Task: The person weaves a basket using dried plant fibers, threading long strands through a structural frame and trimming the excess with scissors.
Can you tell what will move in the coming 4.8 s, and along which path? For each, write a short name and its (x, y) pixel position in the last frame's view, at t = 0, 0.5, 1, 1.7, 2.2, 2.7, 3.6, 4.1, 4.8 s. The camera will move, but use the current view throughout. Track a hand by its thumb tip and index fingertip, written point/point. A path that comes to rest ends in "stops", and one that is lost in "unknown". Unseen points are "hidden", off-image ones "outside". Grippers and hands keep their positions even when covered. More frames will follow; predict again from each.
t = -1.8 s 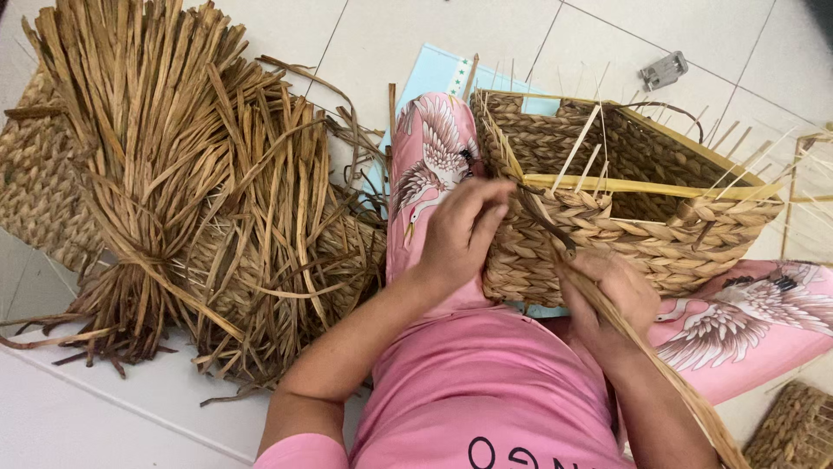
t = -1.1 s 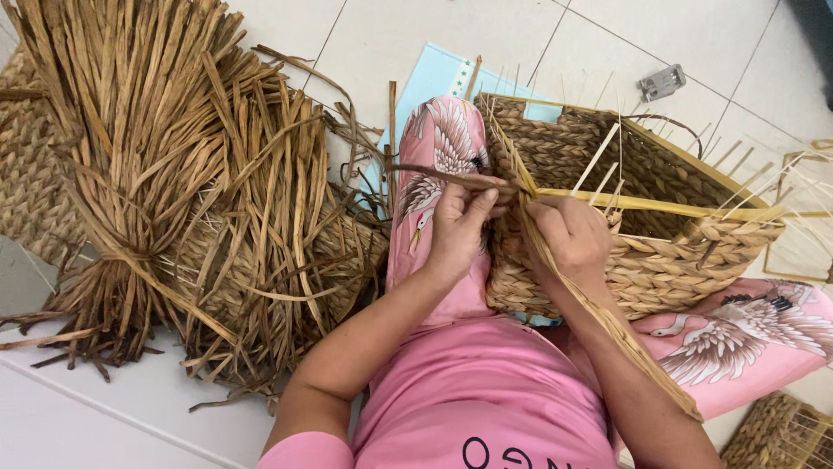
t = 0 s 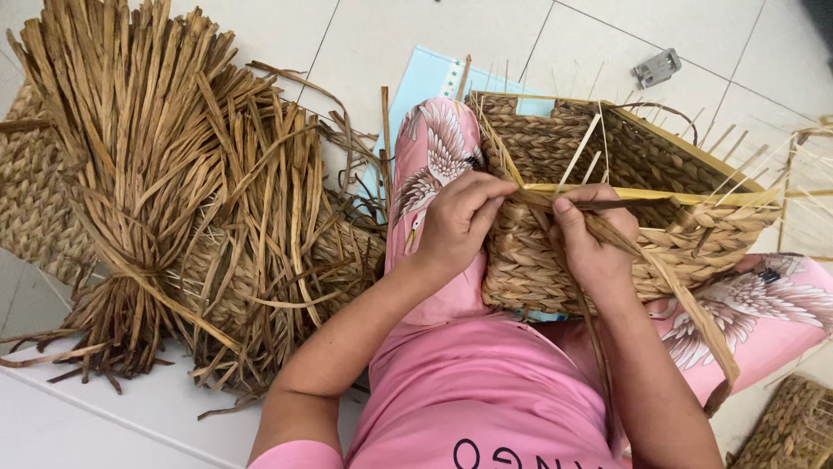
long tan fiber strand: (670, 280) (629, 330) (644, 337) (682, 272) (660, 296) (666, 295) (668, 356) (669, 389) hidden
dark brown fiber strand: (588, 319) (593, 335) (592, 328) (589, 363) (564, 329) (533, 235) (574, 239) (735, 297) (764, 292)
left hand: (495, 195)/(506, 184) (515, 212)/(526, 192) (532, 211)/(547, 197) (529, 190)/(534, 181) (523, 193)/(516, 190) (544, 199)/(551, 193) (544, 201)/(548, 193) (545, 198)/(535, 199) (556, 207)/(558, 206)
right hand: (559, 201)/(565, 202) (547, 214)/(552, 210) (566, 241)/(551, 221) (533, 239)/(536, 212) (546, 215)/(547, 201) (541, 269)/(554, 251) (563, 243)/(561, 228) (590, 242)/(600, 240) (606, 228)/(610, 216)

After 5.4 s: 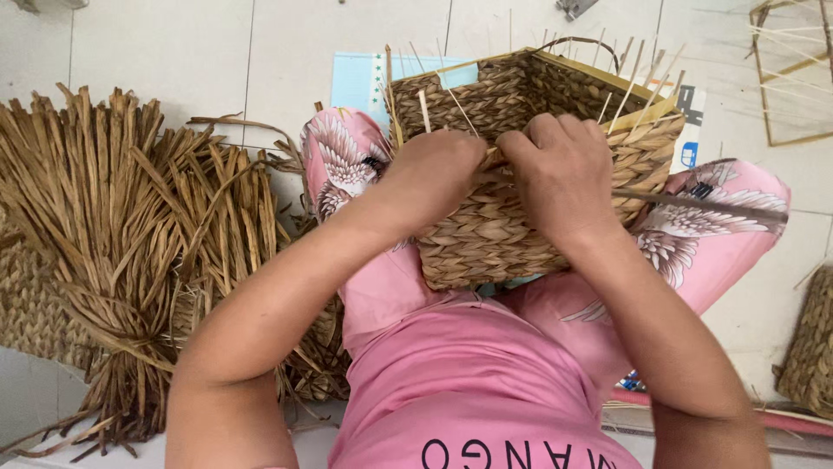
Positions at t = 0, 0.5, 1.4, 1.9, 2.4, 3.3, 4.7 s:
long tan fiber strand: hidden (632, 218) (586, 223) (647, 240) (649, 267) hidden hidden
dark brown fiber strand: (677, 201) (621, 229) (533, 274) (529, 284) (540, 291) (635, 76) (519, 192)
left hand: (474, 178)/(469, 175) (479, 167)/(477, 161) (464, 191)/(473, 180) (467, 176)/(479, 166) (484, 158)/(479, 134) (490, 174)/(483, 169) (489, 186)/(498, 171)
right hand: (520, 154)/(509, 146) (477, 214)/(494, 207) (479, 180)/(474, 161) (527, 175)/(534, 152) (512, 181)/(522, 173) (552, 161)/(552, 153) (505, 185)/(509, 177)

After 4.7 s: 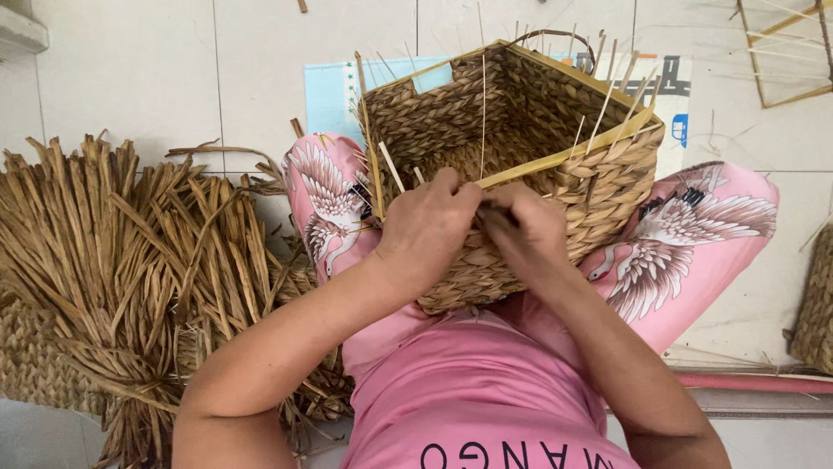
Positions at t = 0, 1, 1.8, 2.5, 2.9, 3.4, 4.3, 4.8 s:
woven basket: (508, 169) (514, 168) (514, 160) (515, 160) (513, 160) (514, 160) (524, 172) (482, 159)
long tan fiber strand: hidden hidden (504, 244) (492, 225) (481, 222) (482, 218) (495, 213) (528, 266)
dark brown fiber strand: (497, 215) (484, 314) (461, 201) (446, 131) (490, 80) (541, 133) (577, 167) (606, 193)
left hand: (464, 214)/(470, 199) (466, 207)/(473, 207) (458, 193)/(478, 196) (426, 102)/(416, 157) (451, 185)/(470, 189) (479, 194)/(469, 193) (470, 106)/(483, 173) (431, 132)/(432, 156)
right hand: (482, 208)/(484, 201) (487, 208)/(492, 189) (485, 216)/(486, 200) (516, 217)/(519, 205) (509, 214)/(514, 205) (505, 213)/(511, 202) (517, 211)/(523, 209) (691, 204)/(692, 202)

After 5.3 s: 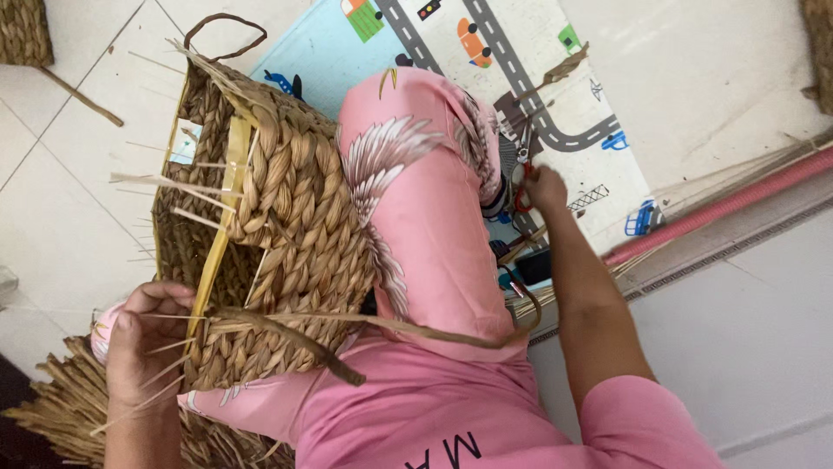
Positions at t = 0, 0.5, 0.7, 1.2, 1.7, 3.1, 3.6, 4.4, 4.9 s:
woven basket: (260, 234) (265, 219) (257, 232) (273, 246) (221, 285) (234, 280) (235, 281) (217, 295) (212, 311)
long tan fiber strand: (404, 327) (398, 331) (400, 333) (400, 321) (283, 330) (379, 344) (342, 342) (288, 348) (274, 360)
dark brown fiber strand: (293, 336) (295, 322) (297, 327) (423, 237) (433, 210) hidden (615, 209) stops
scissors with red and green handles: (523, 176) (530, 160) (533, 177) (543, 280) (358, 305) hidden hidden hidden hidden
left hand: (122, 313)/(185, 293) (130, 310)/(186, 294) (125, 321)/(181, 299) (224, 278)/(247, 266) (165, 295)/(228, 277) (144, 303)/(229, 276) (224, 290)/(239, 275) (214, 362)/(202, 357) (235, 388)/(221, 378)
right hand: (521, 178)/(531, 176) (512, 187)/(541, 168) (520, 193)/(553, 179) (532, 307)/(550, 257) (377, 352)/(380, 274) (496, 127)/(504, 102) (271, 304)/(271, 296) (290, 295)/(286, 295) (272, 323)/(267, 319)

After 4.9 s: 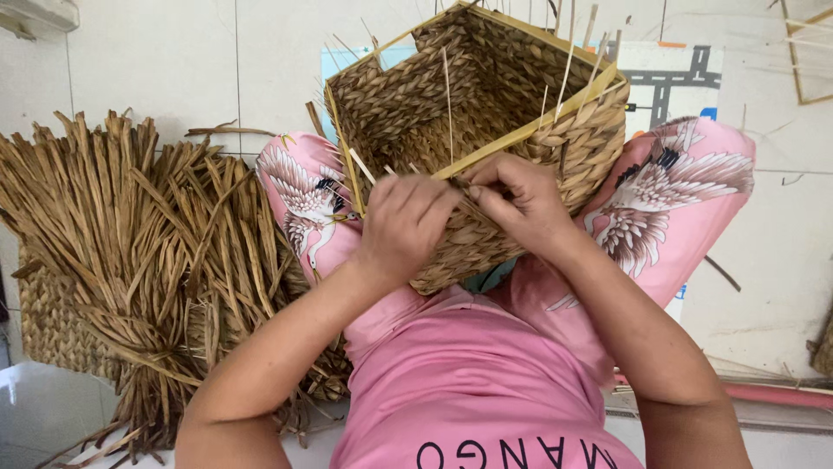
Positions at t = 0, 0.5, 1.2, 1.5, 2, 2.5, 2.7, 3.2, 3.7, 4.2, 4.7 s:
woven basket: (475, 141) (461, 150) (460, 151) (459, 152) (461, 149) (465, 145) (467, 145) (479, 141) stops
long tan fiber strand: (479, 208) (508, 287) (508, 261) (512, 256) (512, 262) (515, 283) (536, 271) (489, 271) (481, 219) (636, 211) (645, 196)
left hand: (449, 205)/(455, 189) (413, 197)/(409, 193) (417, 179)/(407, 176) (417, 175)/(408, 172) (415, 183)/(406, 184) (426, 216)/(424, 201) (421, 175)/(431, 171) (428, 183)/(446, 177) (448, 186)/(455, 186) (440, 164)/(446, 169) (479, 168)/(485, 166)
right hand: (479, 186)/(481, 181) (454, 212)/(445, 199) (448, 203)/(438, 183) (457, 211)/(443, 200) (442, 192)/(440, 177) (454, 191)/(446, 168) (474, 199)/(462, 163) (462, 195)/(471, 174) (480, 202)/(485, 165) (504, 177)/(529, 165) (501, 179)/(522, 160)

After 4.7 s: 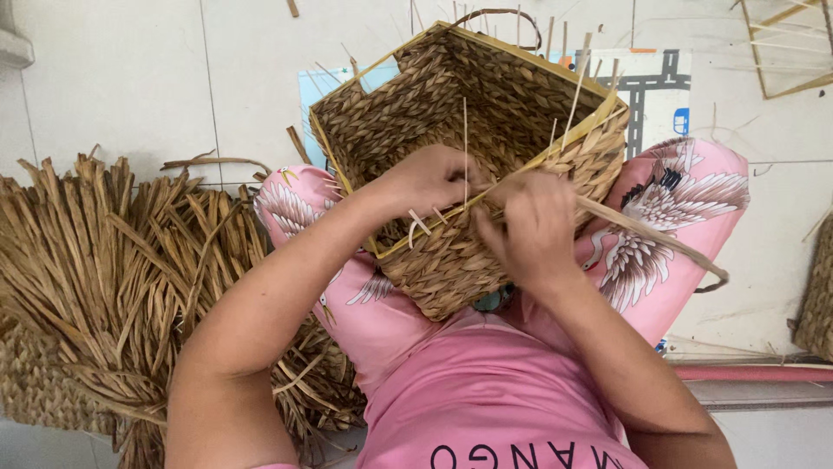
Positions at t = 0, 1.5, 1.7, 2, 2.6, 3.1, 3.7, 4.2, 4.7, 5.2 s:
woven basket: (466, 164) (497, 158) (498, 157) (498, 161) stops
long tan fiber strand: (631, 225) (286, 185) (384, 215) (488, 217) (393, 143) (375, 219) (391, 220) (435, 227) (482, 234) (502, 217)
left hand: (462, 193)/(469, 190) outside/(32, 133) (271, 186)/(300, 150) (480, 228)/(494, 211) (403, 212)/(403, 199) (452, 240)/(456, 233) (481, 231)/(482, 227) (476, 235)/(478, 234) (472, 231)/(475, 230) (499, 210)/(486, 205)
right hand: (486, 209)/(507, 193) (515, 230)/(521, 203) (511, 229)/(516, 207) (505, 228)/(520, 211) (496, 233)/(508, 218) (493, 236)/(506, 221) (498, 235)/(509, 224) (495, 238)/(503, 229) (490, 244)/(497, 228) (512, 224)/(519, 220)

